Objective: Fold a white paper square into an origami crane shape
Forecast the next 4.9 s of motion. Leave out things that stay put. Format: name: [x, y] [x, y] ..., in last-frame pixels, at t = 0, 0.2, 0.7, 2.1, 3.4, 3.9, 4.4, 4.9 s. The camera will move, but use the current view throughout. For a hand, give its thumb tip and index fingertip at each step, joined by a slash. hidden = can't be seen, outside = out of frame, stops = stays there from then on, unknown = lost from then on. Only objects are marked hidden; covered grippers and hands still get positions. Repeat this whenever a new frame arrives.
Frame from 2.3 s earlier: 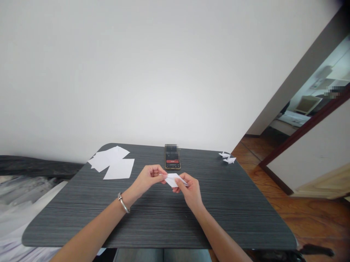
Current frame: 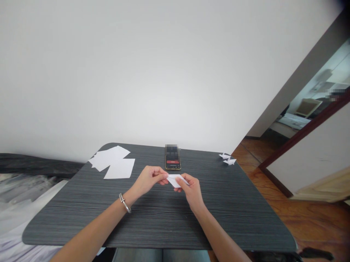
left hand: [169, 175]/[168, 178] [169, 175]/[168, 179] [169, 175]/[169, 180] [171, 177]/[170, 184] [172, 181]/[169, 185] [171, 179]/[169, 183] [168, 178]/[167, 182] [166, 176]/[167, 179]

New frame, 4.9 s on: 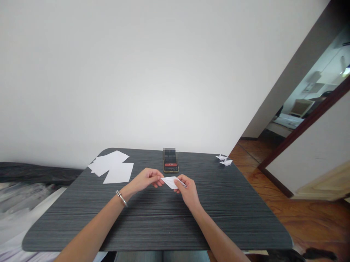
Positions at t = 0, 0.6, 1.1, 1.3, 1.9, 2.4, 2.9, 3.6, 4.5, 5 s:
right hand: [174, 179]/[174, 185] [171, 180]/[172, 185] stops

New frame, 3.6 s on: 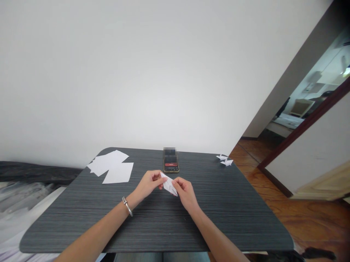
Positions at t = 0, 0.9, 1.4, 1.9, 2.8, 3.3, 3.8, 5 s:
left hand: [168, 178]/[166, 183] [168, 176]/[165, 184] [166, 174]/[165, 181] [169, 181]/[167, 185] [164, 173]/[167, 168] [163, 171]/[166, 172] [163, 171]/[163, 175] [164, 173]/[168, 178]

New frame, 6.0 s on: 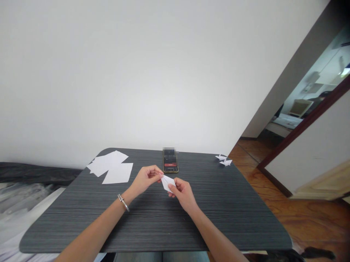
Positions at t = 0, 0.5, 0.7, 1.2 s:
left hand: [164, 176]/[162, 176] [166, 177]/[166, 172] [163, 173]/[164, 169] [164, 175]/[166, 175]

